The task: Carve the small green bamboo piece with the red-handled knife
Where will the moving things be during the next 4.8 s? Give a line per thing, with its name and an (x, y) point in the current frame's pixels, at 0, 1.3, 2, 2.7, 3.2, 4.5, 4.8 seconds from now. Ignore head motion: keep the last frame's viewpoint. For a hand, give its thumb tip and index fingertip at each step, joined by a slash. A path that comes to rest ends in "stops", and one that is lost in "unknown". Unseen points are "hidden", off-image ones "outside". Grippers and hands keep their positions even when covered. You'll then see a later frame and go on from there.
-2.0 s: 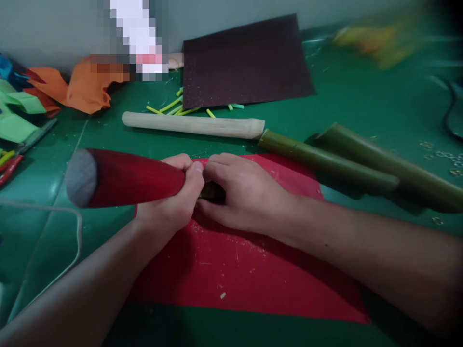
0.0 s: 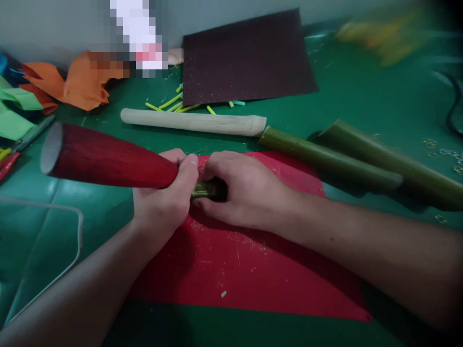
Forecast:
red-handled knife: (129, 163) (129, 160) (134, 167) (137, 167) (122, 163) (135, 166) (122, 166)

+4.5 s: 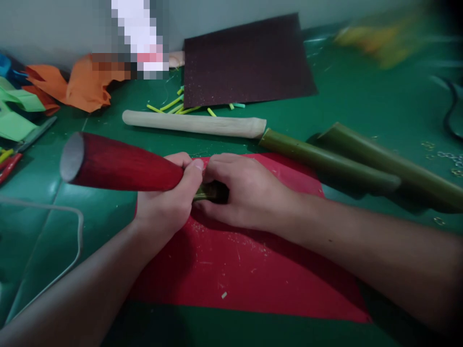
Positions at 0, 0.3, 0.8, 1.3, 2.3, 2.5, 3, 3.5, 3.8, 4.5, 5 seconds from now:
red-handled knife: (137, 168) (125, 168) (134, 168) (138, 171) (139, 160) (131, 168) (135, 162) (133, 169) (132, 171) (133, 163) (139, 168)
left hand: (198, 164)/(187, 191) (191, 165)/(188, 192) (193, 167)/(185, 193) (196, 162)/(193, 186) (194, 170)/(186, 196) (192, 162)/(190, 189) (197, 169)/(187, 197) (195, 158)/(194, 183) (194, 163)/(186, 189) (192, 166)/(186, 193) (195, 160)/(192, 183)

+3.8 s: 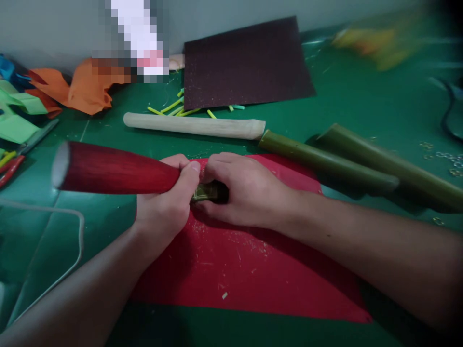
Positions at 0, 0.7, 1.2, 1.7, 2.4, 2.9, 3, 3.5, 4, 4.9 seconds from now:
red-handled knife: (133, 173) (133, 164) (139, 169) (136, 170) (135, 193) (137, 186) (133, 183) (134, 183) (131, 178) (132, 176)
left hand: (194, 164)/(186, 190) (192, 167)/(186, 193) (195, 162)/(192, 184) (193, 164)/(189, 187) (193, 174)/(184, 201) (196, 166)/(188, 193) (197, 168)/(187, 197) (196, 165)/(189, 192) (191, 163)/(188, 192) (191, 161)/(190, 189)

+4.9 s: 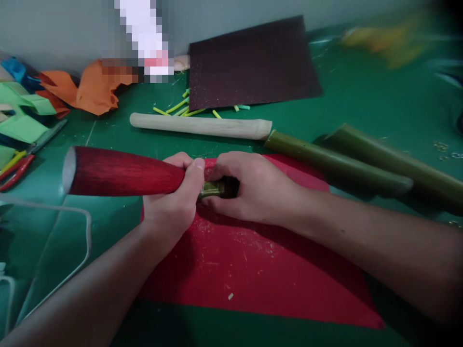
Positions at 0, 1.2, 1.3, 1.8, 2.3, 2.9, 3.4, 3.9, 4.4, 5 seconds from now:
red-handled knife: (140, 174) (142, 170) (146, 169) (139, 160) (154, 153) (149, 166) (134, 160) (145, 162) (149, 167) (148, 160)

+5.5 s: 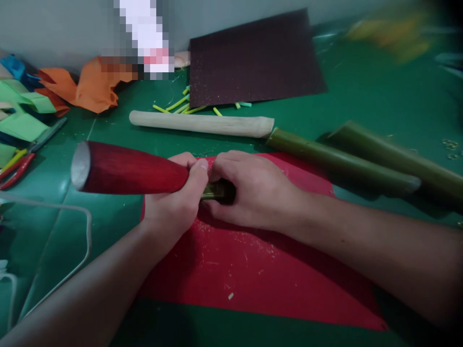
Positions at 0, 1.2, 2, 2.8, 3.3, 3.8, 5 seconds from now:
red-handled knife: (146, 173) (139, 171) (142, 171) (134, 176) (146, 198) (162, 209) (177, 288)
small green bamboo piece: (217, 191) (217, 189) (219, 189) (217, 189) (227, 195) (230, 194) (226, 197)
left hand: (202, 162)/(196, 188) (200, 168)/(194, 195) (204, 174)/(189, 201) (199, 166)/(195, 196) (216, 182)/(201, 180) (232, 209)/(217, 201) (225, 223)/(238, 231)
right hand: (213, 200)/(216, 189) (214, 198)/(218, 188) (215, 199)/(219, 190) (213, 198)/(219, 188) (223, 206)/(220, 196) (230, 208)/(223, 197) (230, 209)/(226, 199)

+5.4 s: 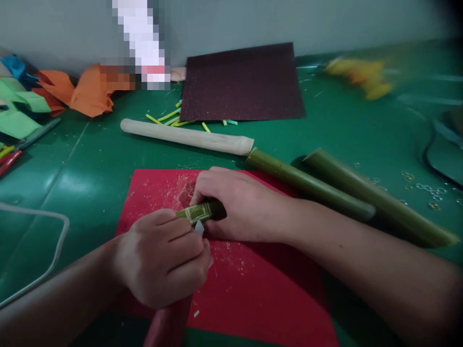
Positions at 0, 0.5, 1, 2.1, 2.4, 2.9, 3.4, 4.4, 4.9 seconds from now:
red-handled knife: (172, 316) (177, 312) (174, 309) (157, 149) (139, 155) (121, 182) (135, 175) (127, 192) (131, 198)
small green bamboo piece: (200, 211) (199, 211) (199, 210) (200, 203) (196, 203) (200, 200) (203, 205) stops
left hand: (206, 251)/(197, 261) (204, 252)/(199, 258) (205, 248)/(202, 249) (193, 157)/(184, 184) (182, 155)/(178, 182) (182, 174)/(173, 194) (189, 180)/(180, 197) (184, 188)/(172, 209) (185, 193)/(170, 214)
right hand: (205, 222)/(201, 213) (205, 222)/(200, 212) (204, 221)/(200, 212) (198, 214)/(193, 197) (197, 213)/(194, 197) (191, 207)/(196, 201) (188, 208)/(189, 199) stops

